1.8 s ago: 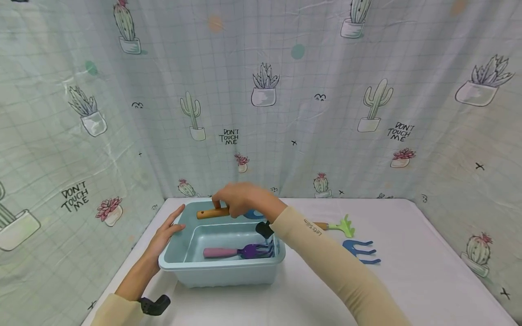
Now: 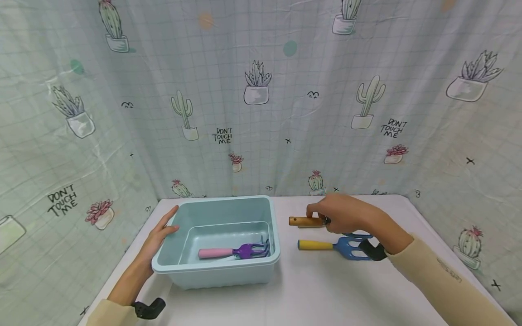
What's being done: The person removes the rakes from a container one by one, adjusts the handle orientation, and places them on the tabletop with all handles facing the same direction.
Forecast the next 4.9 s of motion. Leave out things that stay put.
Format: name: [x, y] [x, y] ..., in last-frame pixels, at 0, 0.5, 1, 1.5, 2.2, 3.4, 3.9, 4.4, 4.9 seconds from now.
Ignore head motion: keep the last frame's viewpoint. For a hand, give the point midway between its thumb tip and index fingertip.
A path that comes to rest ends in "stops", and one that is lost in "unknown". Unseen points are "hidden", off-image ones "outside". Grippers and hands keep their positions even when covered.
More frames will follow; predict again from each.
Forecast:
blue rake with wooden handle: [334, 226] [340, 251] [341, 271] [343, 277] stops
right hand: [317, 226] [325, 253] [327, 274] [328, 279] [329, 279] [305, 246] [279, 231] [244, 221] [214, 225]

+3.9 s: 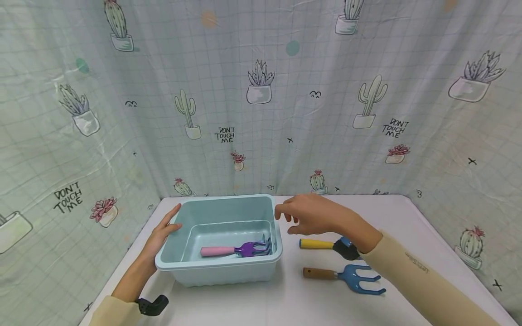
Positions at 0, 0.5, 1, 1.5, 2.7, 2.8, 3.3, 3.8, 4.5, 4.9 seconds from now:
right hand: [281, 230] [247, 219] [217, 223] [211, 233] [213, 240] [213, 240] [215, 243] [221, 249] [226, 247] [224, 242]

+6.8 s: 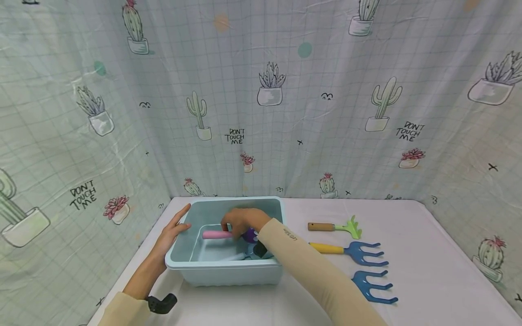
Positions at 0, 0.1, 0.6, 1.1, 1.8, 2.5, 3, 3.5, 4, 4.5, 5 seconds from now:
purple rake with pink handle: [240, 235] [240, 235] [238, 232] [237, 224] [247, 209] [280, 200] [307, 197] [332, 198] [362, 203] [382, 212] [399, 221]
right hand: [228, 237] [229, 237] [227, 235] [228, 227] [240, 212] [270, 203] [295, 202] [321, 200] [350, 205] [371, 215] [388, 223]

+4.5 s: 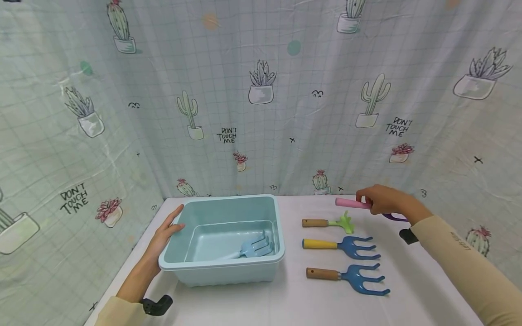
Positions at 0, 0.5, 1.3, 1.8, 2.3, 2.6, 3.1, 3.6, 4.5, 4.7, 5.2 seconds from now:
purple rake with pink handle: [373, 206] [390, 214] [392, 226] stops
right hand: [363, 209] [380, 217] [381, 227] [381, 228] [381, 227] [379, 222] [364, 207] [341, 200] [276, 195] [260, 197] [230, 212]

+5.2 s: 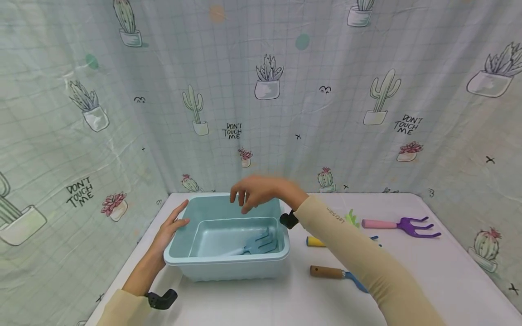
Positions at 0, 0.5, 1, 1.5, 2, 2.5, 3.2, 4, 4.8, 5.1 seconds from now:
light blue rake: [244, 250] [244, 250] [244, 250] [245, 250] [245, 250] [243, 246] [238, 238] [237, 221] [244, 201] [257, 196]
right hand: [235, 209] [235, 231] [242, 240] [247, 242] [248, 242] [240, 240] [240, 239] [239, 225] [247, 205] [257, 201]

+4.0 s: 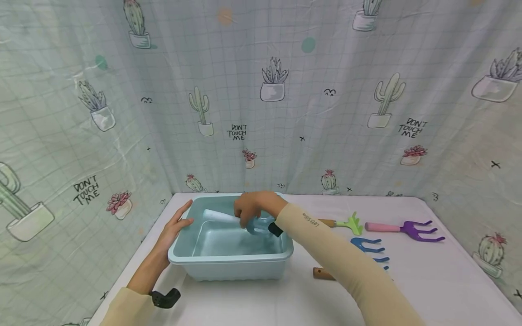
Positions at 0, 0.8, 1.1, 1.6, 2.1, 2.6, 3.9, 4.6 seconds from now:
light blue rake: [241, 221] [249, 201] [262, 196] [295, 193] [335, 199] [376, 215] [425, 253] hidden
right hand: [243, 225] [251, 206] [261, 201] [292, 199] [332, 204] [370, 221] [422, 254] unknown

